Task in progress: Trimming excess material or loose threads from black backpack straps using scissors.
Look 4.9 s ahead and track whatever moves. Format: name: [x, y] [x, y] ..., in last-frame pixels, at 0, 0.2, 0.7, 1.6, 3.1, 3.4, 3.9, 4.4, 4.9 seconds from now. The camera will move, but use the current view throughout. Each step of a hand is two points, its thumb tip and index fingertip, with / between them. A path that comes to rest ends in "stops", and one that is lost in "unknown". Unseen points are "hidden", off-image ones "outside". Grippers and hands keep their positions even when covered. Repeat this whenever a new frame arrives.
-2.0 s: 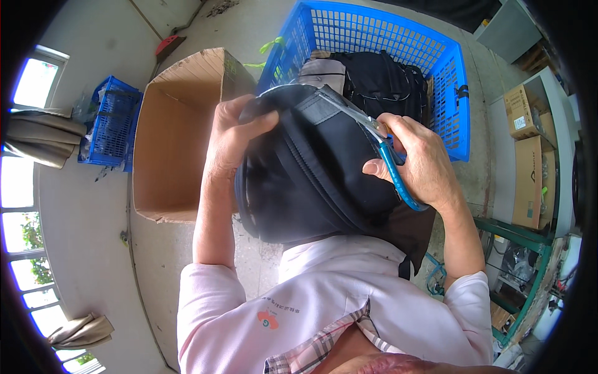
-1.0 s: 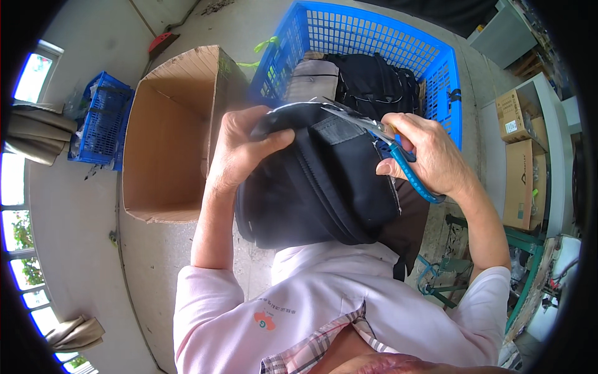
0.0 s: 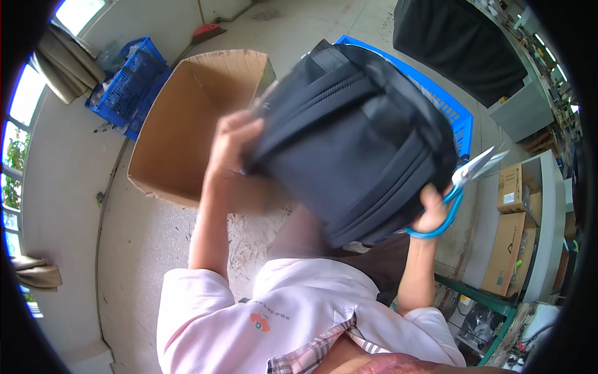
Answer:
scissors with blue and yellow handles: [456, 185] [430, 222] [442, 200] [435, 205] [426, 169] [440, 177] [439, 185] [438, 191] [430, 184]
black backpack panel with straps: [350, 145] [331, 165] [347, 212] [339, 218] [328, 204] [329, 210] [334, 213] stops
left hand: [260, 127]/[266, 114] [252, 112]/[261, 99] [294, 155]/[301, 141] [284, 171]/[292, 150] [240, 148]/[243, 126] [232, 132]/[234, 112] [234, 133]/[234, 109] [242, 133]/[241, 115] [246, 133]/[246, 114]
right hand: [422, 187]/[437, 159] [407, 242]/[415, 206] [421, 234]/[439, 185] [418, 233]/[437, 201] [405, 193]/[402, 168] [421, 208]/[423, 162] [429, 220]/[442, 180] [427, 217]/[441, 187] [419, 211]/[432, 177]

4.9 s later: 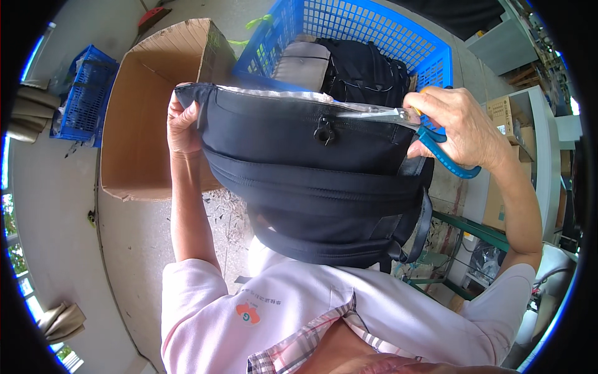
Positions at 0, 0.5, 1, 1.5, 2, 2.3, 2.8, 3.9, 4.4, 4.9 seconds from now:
scissors with blue and yellow handles: [417, 124] [423, 125] [416, 128] [406, 131] [408, 132] [412, 125] [401, 113] [388, 117] [376, 116] [361, 107]
black backpack panel with straps: [310, 173] [316, 169] [317, 171] [314, 171] [310, 168] [312, 168] [312, 164] [306, 168] [297, 165] [291, 161]
left hand: [194, 107]/[191, 87] [202, 100]/[200, 82] [206, 98]/[202, 82] [204, 98]/[200, 84] [195, 101]/[191, 79] [196, 99]/[190, 79] [193, 97]/[189, 74] [192, 105]/[184, 84] stops
right hand: [408, 158]/[418, 116] [411, 159]/[423, 117] [402, 160]/[417, 122] [394, 167]/[407, 121] [395, 167]/[411, 121] [405, 164]/[416, 116] [393, 163]/[405, 111] [378, 165]/[389, 110] [362, 162]/[379, 112] [346, 154]/[366, 105]

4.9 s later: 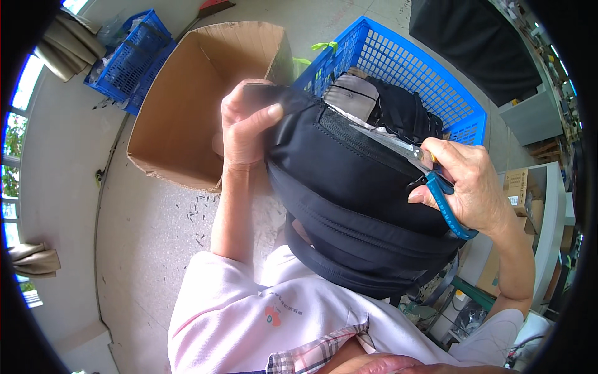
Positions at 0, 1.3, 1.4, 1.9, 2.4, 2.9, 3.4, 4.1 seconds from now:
scissors with blue and yellow handles: [428, 167] [418, 146] [417, 145] [426, 150] [432, 147] [439, 111] [432, 114] [423, 90]
black backpack panel with straps: [357, 194] [358, 183] [358, 183] [346, 178] [341, 190] [332, 172] [343, 135] [167, 92]
left hand: [278, 111]/[272, 88] [297, 106]/[290, 87] [296, 107]/[290, 87] [317, 102]/[293, 82] [288, 170]/[291, 150] [227, 179]/[257, 169] [285, 110]/[288, 109] [96, 109]/[96, 115]
right hand: [407, 201]/[431, 166] [401, 187]/[421, 147] [402, 184]/[420, 146] [408, 180]/[415, 140] [414, 168]/[419, 142] [424, 123]/[423, 116] [423, 116]/[413, 116] [404, 80]/[404, 77]

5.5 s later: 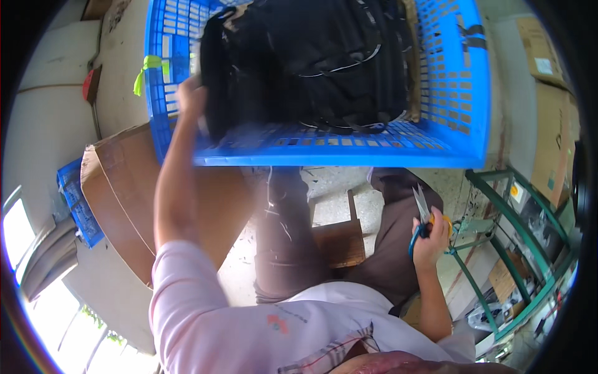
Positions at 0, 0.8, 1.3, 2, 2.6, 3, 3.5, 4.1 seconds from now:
scissors with blue and yellow handles: [427, 222] [464, 261] [420, 343] [393, 349] [353, 368] [334, 341] [357, 307] [352, 311]
black backpack panel with straps: [245, 75] [278, 354] [290, 291] outside outside outside outside [254, 350]
left hand: [199, 92]/[197, 85] [222, 302]/[209, 266] outside/[94, 353] [124, 325]/[115, 325] [100, 271]/[89, 265] [92, 271]/[83, 273] [93, 272]/[79, 267] [93, 244]/[85, 241]
right hand: [417, 221]/[434, 209] [442, 287]/[443, 228] [360, 348]/[406, 326] [361, 355]/[374, 340] [349, 358]/[351, 369] [338, 335]/[335, 340] [341, 323]/[357, 296] [338, 322]/[350, 304]

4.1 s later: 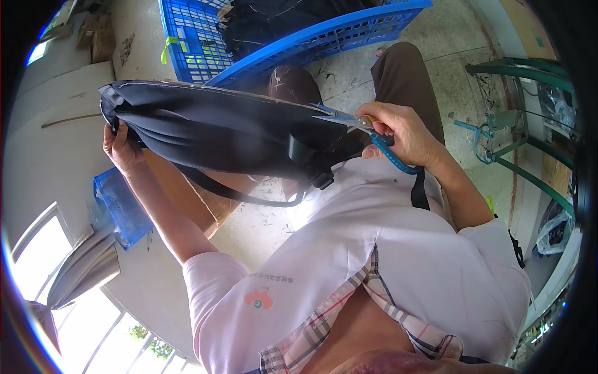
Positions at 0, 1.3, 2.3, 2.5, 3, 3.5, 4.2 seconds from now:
scissors with blue and yellow handles: [369, 129] [364, 133] [380, 114] [370, 111] [308, 91] [295, 90] [243, 38]
black backpack panel with straps: [235, 131] [232, 135] [231, 128] [233, 128] [217, 134] [212, 133] [212, 129]
left hand: [121, 120]/[116, 115] [125, 128]/[118, 123] [126, 125]/[117, 118] [126, 126]/[114, 121] [119, 143]/[103, 136] [122, 138]/[114, 122] [129, 117]/[125, 112]
right hand: [363, 159]/[360, 115] [355, 161]/[353, 117] [367, 141]/[366, 100] [359, 143]/[358, 90] [301, 134]/[302, 76] [283, 123]/[287, 80] [244, 92]/[240, 26]

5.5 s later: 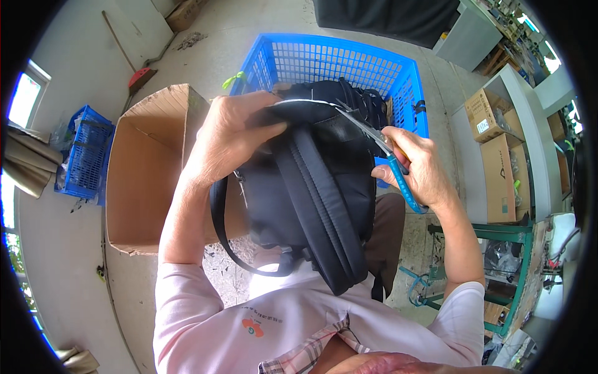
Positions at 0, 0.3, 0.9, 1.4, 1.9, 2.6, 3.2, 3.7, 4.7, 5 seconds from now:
scissors with blue and yellow handles: [389, 151] [393, 161] [419, 125] [417, 197] [419, 168] [441, 203] [413, 197] [405, 200] [403, 202] [417, 174]
black backpack panel with straps: [308, 187] [313, 191] [315, 164] [295, 154] [330, 217] [331, 222] [324, 218] [309, 219] [310, 233] [312, 231]
left hand: [281, 128]/[280, 110] [286, 133]/[287, 113] [218, 111]/[207, 90] [234, 114]/[238, 104] [329, 173]/[328, 163] [360, 176]/[352, 170] [341, 170]/[330, 168] [328, 173]/[315, 172] [337, 207]/[316, 188] [342, 201]/[310, 174]
right hand: [370, 176]/[386, 143] [375, 183]/[392, 153] [391, 140]/[392, 105] [398, 208]/[401, 179] [394, 186]/[404, 156] [412, 235]/[435, 181] [400, 240]/[417, 191] [390, 229]/[410, 199] [390, 237]/[404, 194] [395, 221]/[403, 174]

